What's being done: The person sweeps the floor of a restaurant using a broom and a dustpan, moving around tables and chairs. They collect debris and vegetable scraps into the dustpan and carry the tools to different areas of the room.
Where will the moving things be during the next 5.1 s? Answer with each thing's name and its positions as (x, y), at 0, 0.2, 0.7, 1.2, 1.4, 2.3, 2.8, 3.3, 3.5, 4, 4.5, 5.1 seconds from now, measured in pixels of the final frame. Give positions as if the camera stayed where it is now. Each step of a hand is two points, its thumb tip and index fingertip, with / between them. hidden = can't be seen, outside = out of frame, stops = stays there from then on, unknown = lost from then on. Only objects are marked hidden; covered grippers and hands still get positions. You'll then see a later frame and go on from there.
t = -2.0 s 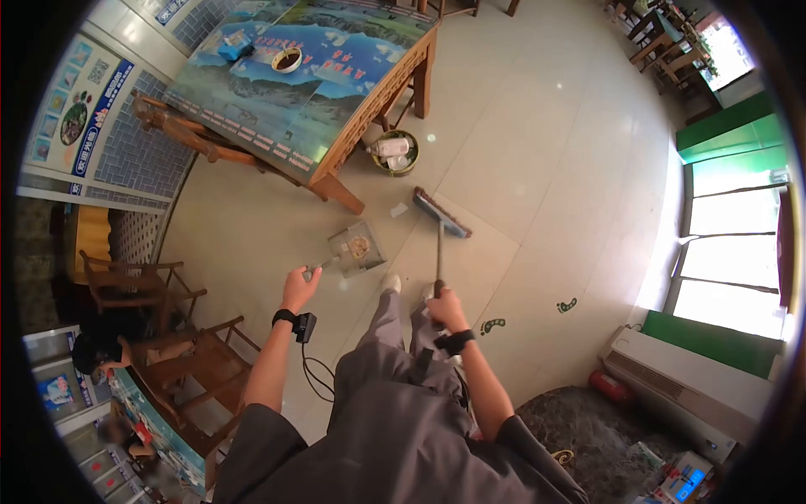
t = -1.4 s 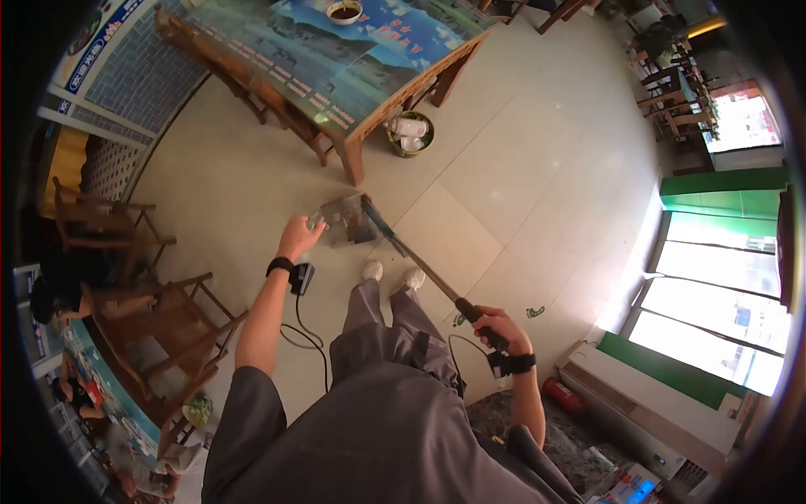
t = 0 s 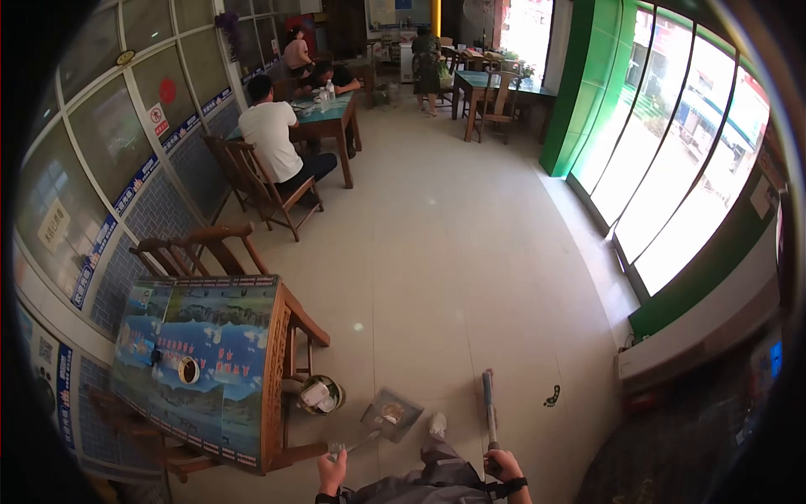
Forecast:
long-handled broom with blue head: (490, 409) (505, 389) (495, 280) (481, 195) (467, 172) (431, 106) (427, 97) (420, 90) (416, 87) (408, 81) (402, 76) (401, 75)
long-handled metal dustpan: (389, 417) (401, 366) (385, 237) (407, 145) (408, 122) (399, 78) (393, 64) (389, 55) (391, 52) (391, 53) (389, 64) (388, 56)
left hand: (341, 451)/(339, 457) (348, 397)/(345, 408) (361, 264)/(363, 275) (377, 156)/(380, 165) (380, 131)/(382, 138) (380, 84)/(382, 87) (378, 69)/(380, 72) (375, 61)/(376, 63) (375, 57)/(376, 59) (375, 64)/(376, 64) (381, 76)/(385, 79) (378, 68)/(382, 70)
right hand: (487, 456)/(486, 456) (502, 421)/(502, 420) (507, 312)/(510, 311) (481, 202)/(482, 201) (472, 180)/(474, 176) (440, 109)/(439, 107) (433, 95)/(434, 95) (418, 90)/(419, 91) (416, 86)/(416, 87) (413, 75)/(413, 76) (406, 70)/(405, 70) (403, 70)/(403, 69)

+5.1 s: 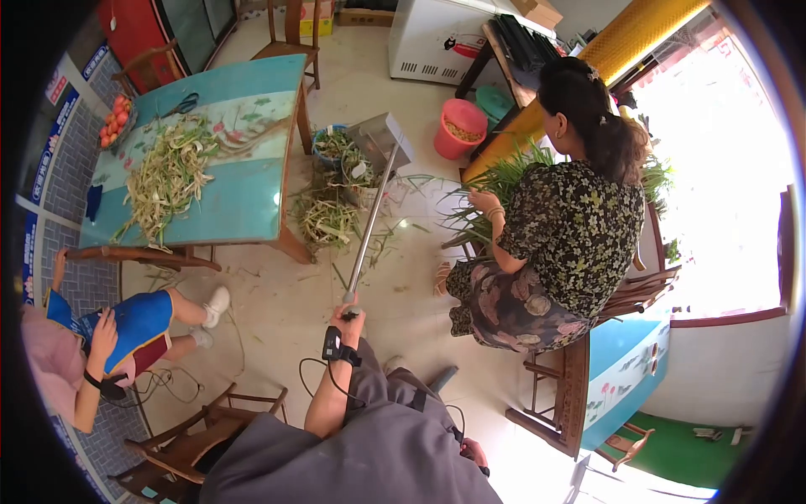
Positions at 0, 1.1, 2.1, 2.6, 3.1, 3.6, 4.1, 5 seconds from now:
long-handled broom with blue head: (441, 381) (431, 274) (423, 255) (420, 272) (399, 233) (403, 250) (419, 229) (339, 182)
long-handled metal dustpan: (382, 146) (373, 295) (355, 343) (371, 351) (362, 333) (372, 339) (383, 335) (366, 318)
left hand: (339, 305)/(355, 290) (301, 358)/(302, 373) (335, 420)/(340, 429) (337, 413)/(343, 422) (340, 408)/(346, 417) (342, 403)/(346, 413) (347, 403)/(350, 412) (355, 403)/(360, 411)
right hand: (461, 440)/(462, 444) (462, 353)/(461, 359) (440, 344)/(445, 320) (456, 347)/(454, 338) (426, 297)/(426, 292) (430, 314)/(429, 307) (453, 284)/(448, 279) (371, 249)/(372, 238)

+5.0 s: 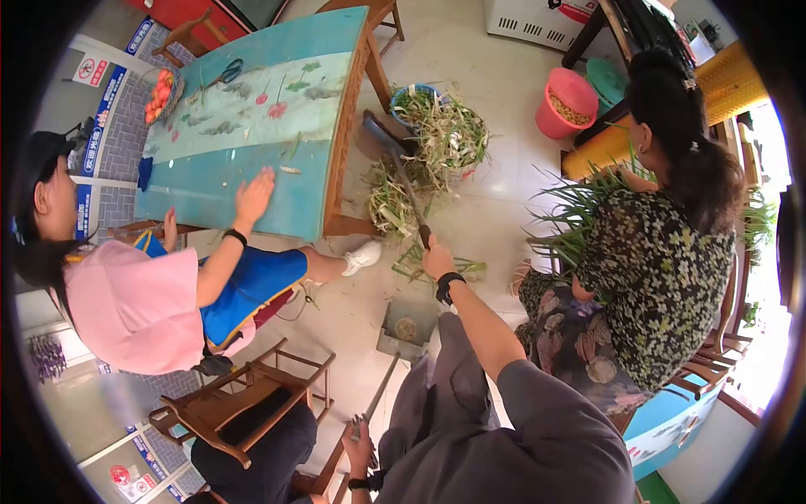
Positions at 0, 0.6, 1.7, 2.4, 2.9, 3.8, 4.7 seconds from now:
long-handled broom with blue head: (398, 164) (436, 269) (438, 316) (428, 379) (416, 382) (355, 312) (383, 335)
long-handled metal dustpan: (404, 333) (382, 352) (356, 388) (333, 374) (315, 342) (330, 300) (325, 385)
left hand: (364, 423)/(367, 431) (352, 415)/(357, 421) (334, 428)/(333, 425) (311, 397)/(303, 390) (294, 352)/(285, 341) (311, 302)/(305, 290) (293, 423)/(289, 418)
right hand: (428, 252)/(433, 237) (483, 357)/(481, 353) (462, 397)/(469, 376) (456, 445)/(462, 440) (404, 416)/(399, 413) (396, 368)/(401, 363) (405, 408)/(411, 388)

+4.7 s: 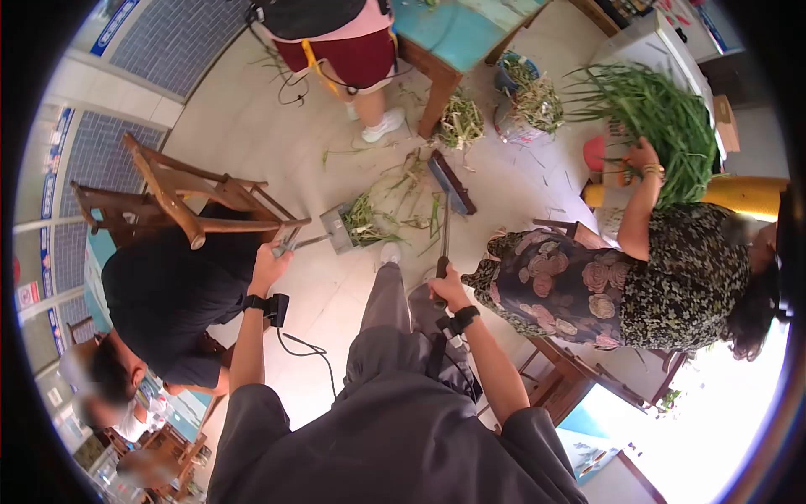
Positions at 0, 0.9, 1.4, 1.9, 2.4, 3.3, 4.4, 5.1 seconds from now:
long-handled broom with blue head: (448, 204) (372, 241) (391, 241) (376, 286) (359, 360) (293, 254) (299, 427) (331, 386)
long-handled metal dustpan: (349, 227) (336, 247) (344, 296) (333, 343) (330, 373) (335, 367) (348, 422) (370, 414)
left hand: (289, 254)/(283, 249) (290, 281)/(282, 274) (316, 370)/(311, 363) (322, 389)/(315, 383) (325, 401)/(318, 393) (339, 419)/(334, 414) (384, 469)/(381, 465) (390, 465)/(390, 463)
right hand: (432, 282)/(439, 267) (466, 315)/(455, 288) (486, 317)/(471, 282) (430, 361)/(430, 327) (463, 376)/(447, 362) (353, 298)/(348, 280) (384, 433)/(382, 429) (427, 373)/(427, 376)

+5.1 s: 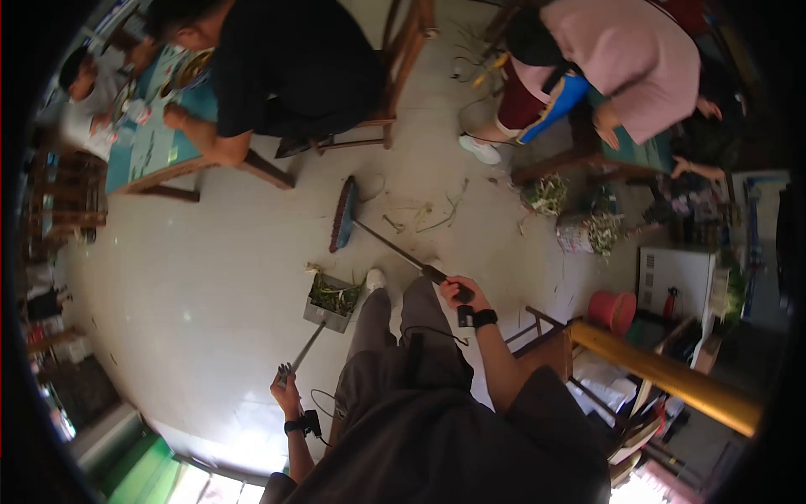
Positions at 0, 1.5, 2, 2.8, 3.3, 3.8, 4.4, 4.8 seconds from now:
long-handled broom with blue head: (360, 226) (523, 245) (517, 269) (429, 279) (475, 312) (610, 343) (674, 285) (649, 249)
long-handled metal dustpan: (331, 302) (374, 253) (381, 255) (380, 248) (395, 251) (502, 265) (521, 266) (514, 259)
left hand: (292, 374)/(293, 373) (347, 312)/(342, 301) (369, 285)/(368, 267) (373, 254)/(373, 241) (410, 284)/(404, 272) (541, 307)/(537, 299) (590, 279)/(583, 273) (617, 251)/(613, 227)
right hand: (453, 279)/(450, 282) (511, 334)/(519, 316) (523, 375)/(523, 360) (436, 372)/(436, 361) (472, 408)/(468, 394) (567, 455)/(570, 432) (613, 391)/(628, 383) (595, 308)/(593, 321)

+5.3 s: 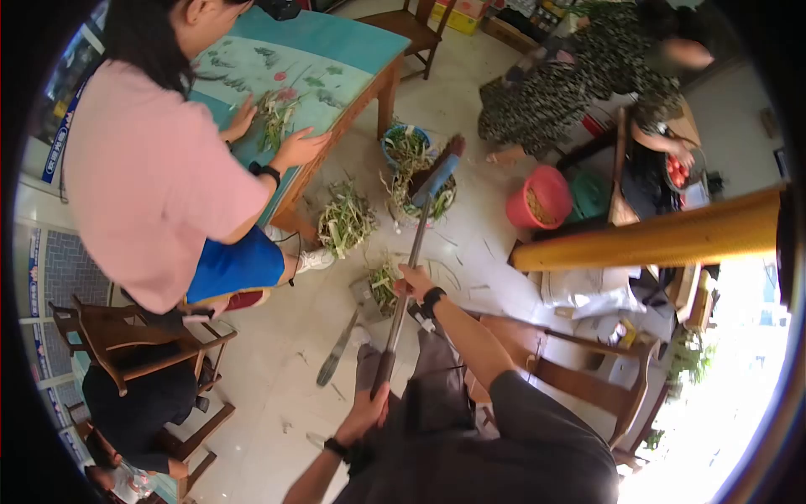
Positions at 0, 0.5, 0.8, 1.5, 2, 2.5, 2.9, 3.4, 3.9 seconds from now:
long-handled broom with blue head: (423, 220) (429, 203) (426, 204) (422, 216) (447, 211) (486, 219) (488, 280) (520, 327) (533, 321)
long-handled metal dustpan: (377, 296) (377, 296) (377, 296) (377, 296) (377, 296) (377, 296) (377, 296) (382, 294) (414, 279)
left hand: (388, 386)/(387, 407) (426, 376)/(432, 389) (428, 367)/(435, 380) (425, 377)/(431, 393) (419, 404)/(424, 424) (414, 441)/(406, 445) (354, 362)/(330, 348) (366, 359)/(352, 360) (393, 434)/(382, 431)
right hand: (399, 263)/(401, 278) (423, 234)/(425, 246) (420, 232)/(422, 245) (414, 240)/(416, 251) (425, 240)/(428, 248) (453, 261)/(455, 267) (465, 323)/(475, 329) (529, 333)/(534, 344) (572, 320)/(573, 321)

